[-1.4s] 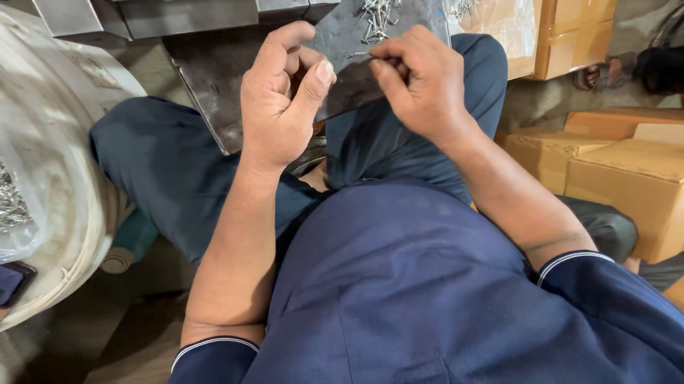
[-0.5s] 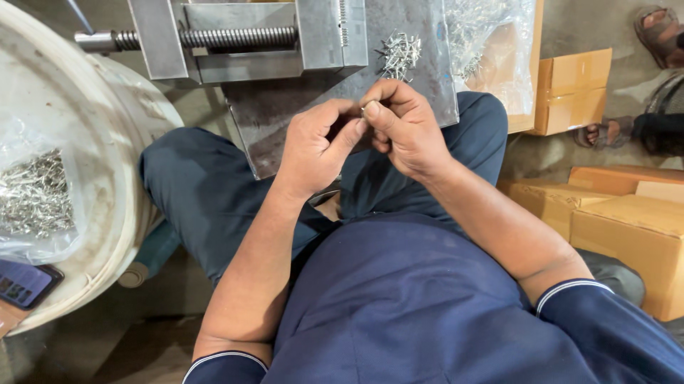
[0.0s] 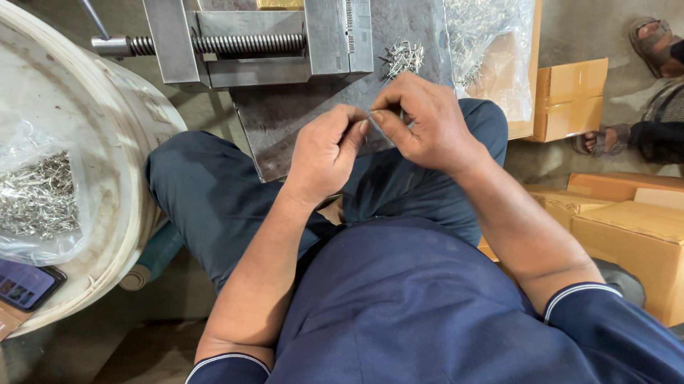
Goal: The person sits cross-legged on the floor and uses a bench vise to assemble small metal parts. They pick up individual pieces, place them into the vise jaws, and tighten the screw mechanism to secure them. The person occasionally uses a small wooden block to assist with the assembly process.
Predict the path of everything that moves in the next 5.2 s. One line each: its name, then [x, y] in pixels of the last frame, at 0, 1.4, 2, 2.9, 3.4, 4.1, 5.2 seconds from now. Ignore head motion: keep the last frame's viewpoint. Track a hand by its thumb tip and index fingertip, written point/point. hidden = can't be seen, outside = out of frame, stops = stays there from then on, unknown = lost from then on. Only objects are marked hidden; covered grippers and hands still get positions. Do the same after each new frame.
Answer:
small metal pin: hidden hidden hidden [338, 115] [382, 57] [363, 54] hidden
left hand: [366, 126]/[359, 118] [348, 130]/[339, 107] [287, 121]/[275, 114] [333, 115]/[329, 116] [349, 98]/[353, 110] [358, 103]/[354, 111] [344, 124]/[342, 102]
right hand: [378, 111]/[384, 105] [405, 105]/[409, 93] [356, 110]/[358, 105] [350, 126]/[346, 113] [392, 61]/[397, 58] [379, 54]/[379, 49] [352, 123]/[352, 113]

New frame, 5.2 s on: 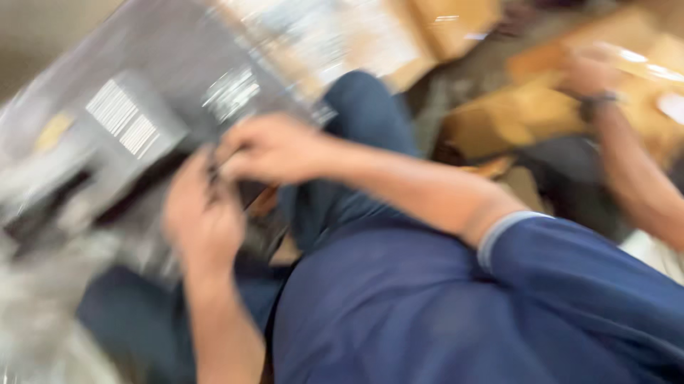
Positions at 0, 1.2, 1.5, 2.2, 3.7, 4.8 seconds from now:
small metal pin: [217, 160] [183, 129] [159, 120] hidden hidden hidden
small metal pin: hidden hidden hidden hidden [268, 116] [225, 166]
left hand: [225, 176]/[209, 159] [219, 172]/[204, 157] [224, 169]/[211, 158] [220, 172]/[211, 163] [224, 173]/[216, 169] [227, 173]/[228, 176]
right hand: [231, 171]/[230, 159] [194, 123]/[194, 116] [166, 112]/[172, 106] [254, 103]/[248, 95] [277, 117]/[271, 108] [230, 165]/[229, 156]

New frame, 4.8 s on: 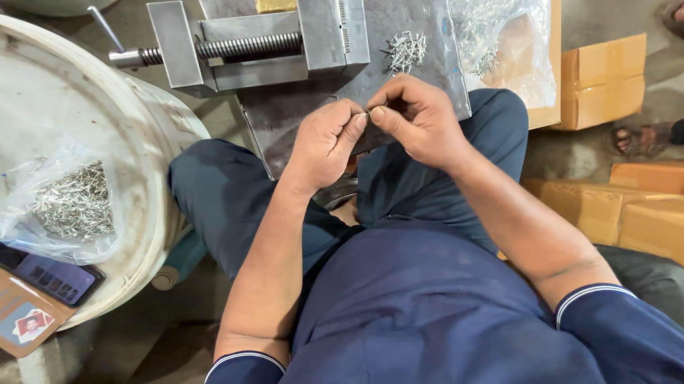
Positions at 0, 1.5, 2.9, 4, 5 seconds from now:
small metal pin: hidden [410, 81] [376, 104] hidden hidden
left hand: [365, 118]/[362, 121] [360, 113]/[358, 108] [372, 113]/[370, 110] [372, 115]/[363, 92] [371, 117]/[364, 101]
right hand: [374, 111]/[374, 105] [421, 74]/[424, 64] [387, 103]/[385, 102] [381, 48]/[377, 39] [418, 83]/[420, 75]

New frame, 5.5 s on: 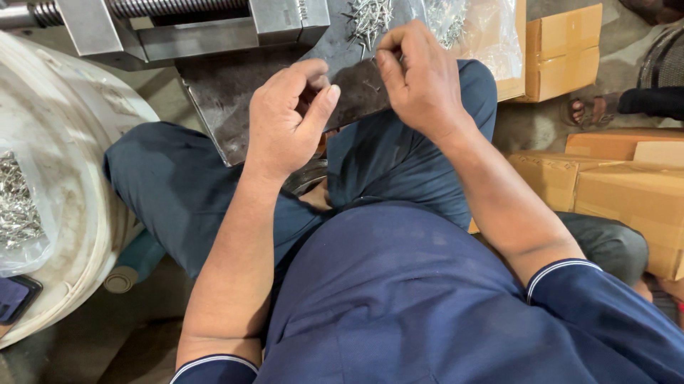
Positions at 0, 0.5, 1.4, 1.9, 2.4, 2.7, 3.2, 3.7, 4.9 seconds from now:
small metal pin: hidden [371, 87] [331, 79] [314, 27] [311, 17] [307, 21] hidden hidden hidden
small metal pin: hidden hidden hidden hidden hidden hidden hidden [362, 82] [342, 80]
left hand: [336, 89]/[325, 71] [336, 91]/[328, 75] [328, 85]/[326, 85] [330, 79]/[321, 57] [339, 85]/[322, 41] [338, 88]/[319, 37] [335, 85]/[314, 37] [335, 85]/[325, 71] [335, 101]/[332, 92]
right hand: [389, 50]/[390, 45] [388, 93]/[388, 85] [341, 82]/[341, 75] [331, 24]/[331, 20] [320, 15]/[322, 13] [316, 17]/[313, 6] [324, 24]/outside [373, 90]/[373, 77] [355, 81]/[357, 72]

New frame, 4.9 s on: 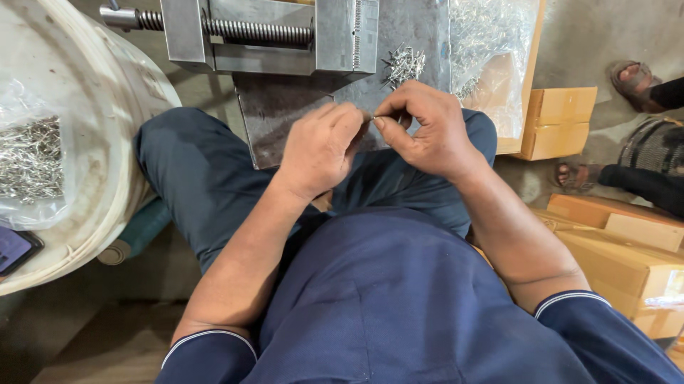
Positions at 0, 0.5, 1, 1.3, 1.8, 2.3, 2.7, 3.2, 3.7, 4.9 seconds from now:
small metal pin: [370, 116] [365, 63] [360, 68] [354, 68] hidden hidden hidden hidden hidden hidden
small metal pin: hidden hidden hidden hidden hidden hidden hidden [396, 106] [393, 101] [358, 70]
left hand: [360, 132]/[359, 125] [358, 115]/[350, 79] [364, 124]/[356, 76] [365, 125]/[356, 75] [358, 118]/[353, 84] [357, 119]/[349, 94] [357, 117]/[348, 93] [356, 118]/[347, 103] [359, 124]/[351, 104] [358, 115]/[352, 89]
right hand: [380, 119]/[384, 113] [375, 65]/[380, 60] [370, 67]/[374, 64] [362, 66]/[366, 60] [358, 72]/[365, 48] [355, 68]/[367, 34] [372, 84]/[385, 58] [406, 114]/[408, 105] [393, 107]/[399, 98] [370, 72]/[373, 67]

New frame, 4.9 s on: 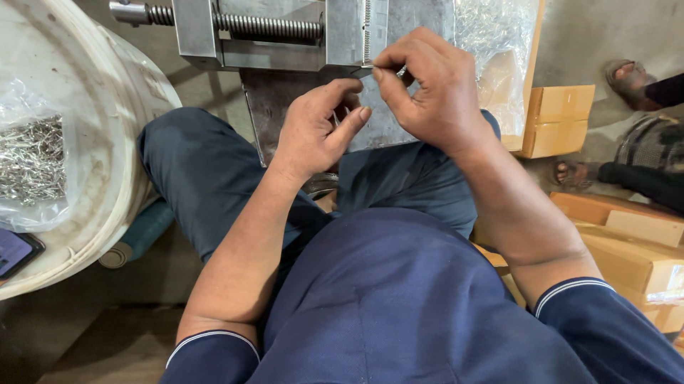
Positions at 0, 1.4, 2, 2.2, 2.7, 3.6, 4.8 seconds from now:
steel bench vise: [276, 28] [276, 28] [271, 24] [268, 25] [260, 24] [260, 23] [229, 47]
left hand: [366, 112]/[360, 86] [261, 92]/[246, 75] outside outside/[109, 5] [121, 1]/[140, 8] outside [103, 5]/[85, 17]
right hand: [379, 68]/[383, 63] [358, 79]/outside [337, 77]/outside [332, 76]/outside [327, 76]/outside [328, 78]/outside [292, 78]/outside

